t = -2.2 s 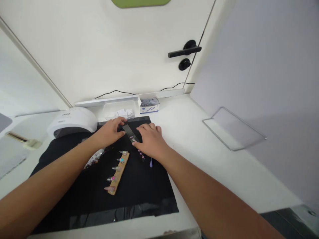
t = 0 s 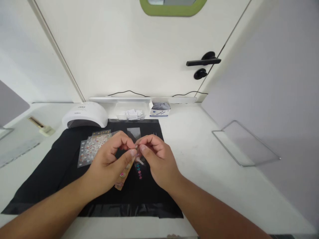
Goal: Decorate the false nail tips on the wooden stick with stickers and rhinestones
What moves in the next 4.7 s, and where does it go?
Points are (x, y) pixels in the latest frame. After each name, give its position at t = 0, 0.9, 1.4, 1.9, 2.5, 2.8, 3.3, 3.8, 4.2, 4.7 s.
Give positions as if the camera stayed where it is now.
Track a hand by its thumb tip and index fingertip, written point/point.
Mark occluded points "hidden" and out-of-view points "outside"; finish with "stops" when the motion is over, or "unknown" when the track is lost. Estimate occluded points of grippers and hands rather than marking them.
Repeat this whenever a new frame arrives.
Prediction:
clear strip of flower stickers: (137, 155) (136, 166) (136, 166) (126, 156) (130, 146) (131, 148) (138, 147) (134, 158) (144, 146) (140, 142)
small pink flower sticker: hidden hidden hidden hidden (130, 154) (129, 156) (128, 154) (127, 152) (126, 150) (135, 148)
left hand: (133, 148)/(133, 153) (131, 152)/(127, 145) (130, 150)/(132, 151) (120, 135)/(118, 144) (123, 155)/(128, 152) (124, 158)/(131, 154) (129, 163)/(133, 162) (129, 160)/(127, 162) (123, 154)/(125, 150) (129, 159)/(133, 149)
right hand: (138, 146)/(138, 146) (132, 157)/(130, 158) (133, 154)/(132, 160) (126, 159)/(126, 165) (131, 153)/(131, 167) (133, 156)/(136, 173) (136, 163)/(137, 178) (138, 154)/(137, 168) (146, 142)/(144, 149) (147, 139)/(144, 135)

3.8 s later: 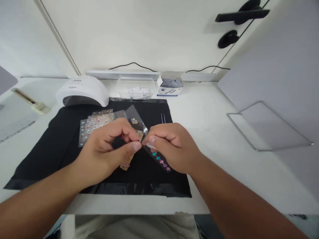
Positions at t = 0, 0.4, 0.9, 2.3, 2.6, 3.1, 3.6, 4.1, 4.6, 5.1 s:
clear strip of flower stickers: (147, 140) (155, 127) (153, 121) stops
small pink flower sticker: (138, 132) (137, 130) (149, 127) hidden hidden hidden (144, 146) hidden hidden hidden
left hand: (140, 141)/(138, 145) (133, 134)/(135, 130) (141, 140)/(146, 129) (141, 143)/(141, 147) (139, 143)/(140, 149) (139, 150)/(138, 156) (134, 143)/(140, 144) (140, 145)/(142, 150) (138, 142)/(139, 148) (137, 146)/(136, 154)
right hand: (150, 136)/(149, 151) (157, 123)/(154, 131) (161, 118)/(156, 114) (147, 143)/(149, 148) (147, 146)/(150, 151) (145, 151)/(150, 154) (150, 143)/(152, 148) (148, 144)/(151, 149) (144, 143)/(143, 142) (145, 146)/(147, 151)

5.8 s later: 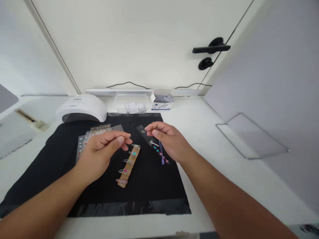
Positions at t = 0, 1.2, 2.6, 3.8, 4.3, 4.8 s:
left hand: (125, 137)/(130, 136) (135, 156)/(150, 148) (136, 152)/(138, 148) (129, 153)/(132, 155) (128, 152)/(130, 156) (129, 151)/(130, 157)
right hand: (151, 129)/(147, 129) (150, 149)/(145, 141) (143, 148)/(141, 131) (140, 157)/(139, 133) stops

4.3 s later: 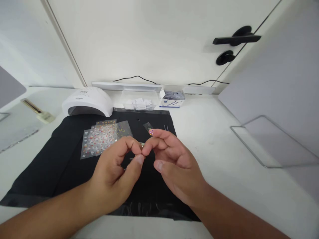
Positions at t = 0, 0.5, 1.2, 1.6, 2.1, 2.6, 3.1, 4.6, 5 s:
small pink flower sticker: (151, 132) (154, 131) (153, 132) (153, 132) (153, 132) (160, 138) (160, 143) (157, 135) (157, 134)
left hand: (138, 154)/(139, 158) (139, 153)/(140, 159) (138, 151)/(141, 157) (139, 153)/(142, 157) (137, 152)/(141, 156) (140, 155)/(144, 159) (144, 161)/(150, 160) (142, 161)/(158, 158) (144, 162)/(161, 161)
right hand: (151, 162)/(151, 134) (153, 161)/(154, 133) (153, 162)/(153, 133) (154, 161)/(153, 133) (152, 161)/(153, 133) (151, 161)/(158, 137) (156, 156)/(157, 142) (157, 157)/(156, 137) (157, 160)/(158, 138)

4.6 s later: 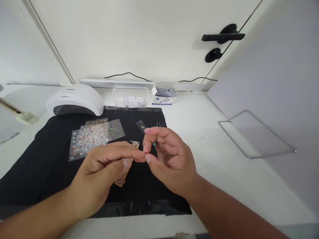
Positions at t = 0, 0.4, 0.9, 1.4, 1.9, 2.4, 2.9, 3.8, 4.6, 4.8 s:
small pink flower sticker: (147, 131) (147, 131) (148, 122) (139, 127) (136, 129) stops
left hand: (133, 159)/(147, 155) (134, 160)/(150, 157) (121, 134)/(128, 136) (126, 139)/(132, 138) (131, 141)/(135, 142) (130, 140)/(135, 144) stops
right hand: (147, 154)/(145, 134) (148, 157)/(147, 134) (148, 139)/(146, 124) (142, 140)/(136, 128) (142, 142)/(134, 131) (140, 140)/(133, 133) (141, 140)/(132, 134) (143, 140)/(133, 128) (139, 141)/(134, 131) (139, 141)/(134, 131)

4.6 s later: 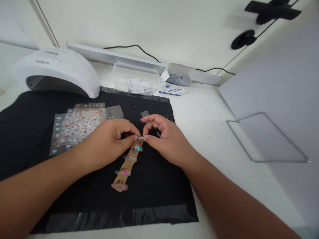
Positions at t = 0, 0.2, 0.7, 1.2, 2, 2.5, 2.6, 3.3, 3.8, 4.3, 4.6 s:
small pink flower sticker: (142, 120) (142, 120) (144, 118) (142, 122) (141, 122) (142, 121) (144, 119) (149, 124) (142, 130) stops
left hand: (136, 135)/(140, 141) (135, 135)/(139, 141) (136, 136)/(140, 141) (136, 136)/(140, 141) (138, 136)/(140, 140) (137, 135)/(141, 140) (137, 136)/(142, 138) (137, 151)/(140, 150) (139, 152)/(139, 155) (136, 151)/(137, 156) (137, 151)/(137, 152)
right hand: (145, 136)/(140, 123) (145, 136)/(140, 123) (149, 132)/(142, 121) (146, 136)/(140, 124) (145, 138)/(139, 125) (145, 137)/(140, 123) (147, 134)/(142, 121) (167, 149)/(148, 127) (166, 155)/(140, 131) stops

